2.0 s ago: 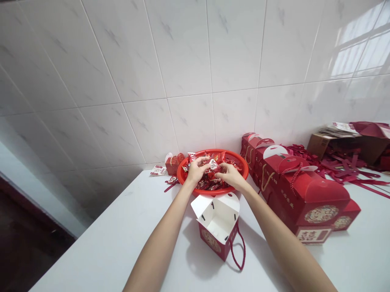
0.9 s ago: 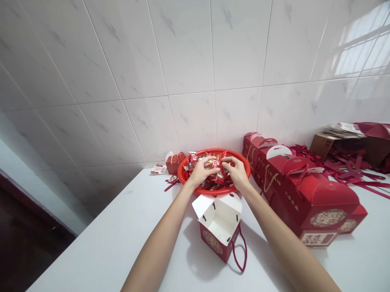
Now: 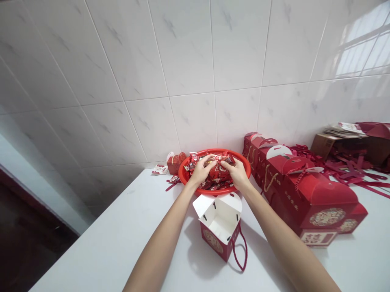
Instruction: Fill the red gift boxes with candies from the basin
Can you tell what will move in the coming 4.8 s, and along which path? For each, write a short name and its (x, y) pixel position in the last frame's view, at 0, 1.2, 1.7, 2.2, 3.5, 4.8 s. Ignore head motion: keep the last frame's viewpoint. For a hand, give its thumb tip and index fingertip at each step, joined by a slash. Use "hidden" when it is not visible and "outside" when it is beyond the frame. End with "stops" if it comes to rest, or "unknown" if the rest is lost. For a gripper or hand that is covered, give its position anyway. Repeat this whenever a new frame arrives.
long red wrapped candy: hidden (208, 160) (193, 152) (200, 154) (192, 156) (215, 221)
bunch of red and white wrapped candies: (218, 165) (225, 163) (218, 159) (221, 163) (217, 192) (220, 231)
left hand: (215, 162)/(216, 155) (215, 158)/(211, 162) (204, 160)/(203, 151) (210, 165)/(214, 156) (200, 159)/(202, 152) (208, 187)/(211, 187)
right hand: (220, 160)/(221, 158) (222, 159)/(224, 160) (215, 163)/(211, 157) (220, 168)/(214, 158) (214, 190)/(208, 183) (214, 191)/(213, 187)

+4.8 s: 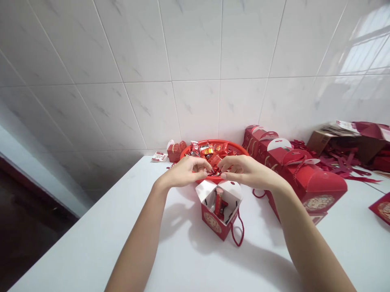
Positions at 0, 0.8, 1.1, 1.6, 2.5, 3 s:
red gift box with cord handle: (219, 212) (224, 218) (225, 221) (224, 221) (291, 266) outside
left hand: (212, 173)/(214, 173) (220, 226)/(225, 209) (222, 221)/(216, 209) (221, 217)/(220, 204) (294, 282)/(276, 252) (276, 274)/(278, 247)
right hand: (219, 176)/(217, 173) (232, 200)/(238, 175) (234, 204)/(231, 192) (240, 208)/(238, 197) (281, 273)/(309, 239) outside

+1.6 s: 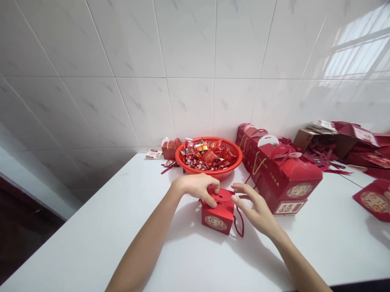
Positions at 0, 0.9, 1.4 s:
red gift box with cord handle: (218, 211) (278, 244) (354, 257)
left hand: (215, 207)/(214, 196) (277, 254)/(263, 233) (262, 249)/(265, 229)
right hand: (233, 197)/(230, 189) (267, 250)/(290, 220) (350, 249)/(368, 235)

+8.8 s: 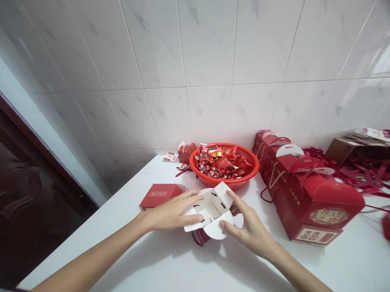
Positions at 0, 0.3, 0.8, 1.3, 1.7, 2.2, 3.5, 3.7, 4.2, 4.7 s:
red gift box with cord handle: (211, 216) (214, 211) (234, 216) stops
bunch of candies with red and yellow packet: hidden hidden hidden hidden (218, 152) (254, 185) (248, 185) (248, 186) (253, 185) (253, 183)
left hand: (203, 218)/(206, 198) (207, 210)/(215, 188) (202, 162)/(206, 162) (216, 159)/(217, 146) (222, 158)/(219, 154) (254, 200)/(260, 182) (215, 176)/(218, 168) (216, 165)/(218, 160) (213, 166)/(216, 147) (239, 174)/(241, 156)
right hand: (223, 219)/(226, 190) (228, 205)/(229, 198) (243, 194)/(240, 194) (240, 199)/(236, 199) (243, 196)/(238, 194) (256, 184)/(250, 203) (245, 191)/(248, 189) (245, 191)/(250, 192) (251, 187)/(255, 181) (252, 187)/(249, 179)

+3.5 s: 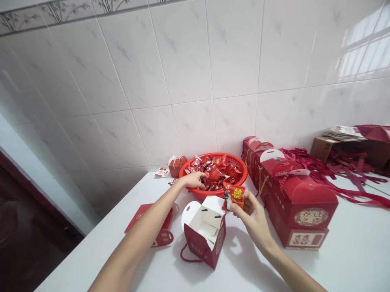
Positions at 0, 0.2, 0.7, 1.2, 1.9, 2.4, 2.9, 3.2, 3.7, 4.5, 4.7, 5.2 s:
red gift box with cord handle: (205, 235) (205, 235) (205, 235) (205, 235) (205, 235) (205, 235) (205, 235) (205, 235) (205, 235) (205, 244) stops
bunch of candies with red and yellow packet: (234, 196) (234, 197) (238, 195) (238, 193) (255, 191) (253, 194) (251, 195) (251, 195) (250, 197) (232, 202) (240, 195) (216, 215)
left hand: (205, 190)/(209, 181) (205, 178)/(208, 172) (203, 179)/(204, 159) (225, 185)/(226, 167) (216, 182)/(217, 183) (221, 180)/(225, 181) (228, 188)/(231, 182) (221, 189)/(225, 188) (211, 176)/(211, 172) (201, 246)/(205, 213) (201, 252)/(205, 211) (203, 257)/(202, 203)
right hand: (231, 202)/(235, 200) (231, 202)/(237, 202) (235, 198)/(241, 191) (236, 198)/(235, 189) (250, 189)/(252, 188) (247, 192)/(249, 190) (245, 194)/(247, 191) (244, 194)/(246, 190) (242, 195)/(241, 190) (224, 209)/(219, 200) (229, 197)/(230, 189) (211, 212)/(211, 208)

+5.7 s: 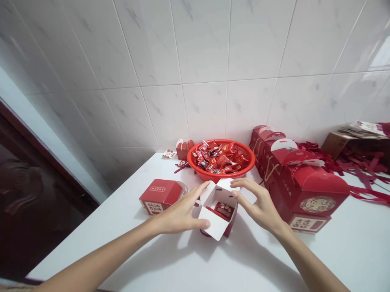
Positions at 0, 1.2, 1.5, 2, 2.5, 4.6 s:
red gift box with cord handle: (218, 213) (207, 221) (206, 221) (201, 222) (200, 237) hidden
left hand: (211, 224)/(210, 181) (207, 212)/(208, 182) (207, 211)/(213, 198) (213, 219)/(215, 201) (219, 229)/(222, 208) (176, 205)/(186, 189)
right hand: (234, 192)/(231, 188) (221, 214)/(217, 204) (217, 213)/(214, 207) (209, 237)/(223, 204) (221, 242)/(233, 215) (333, 207)/(350, 193)

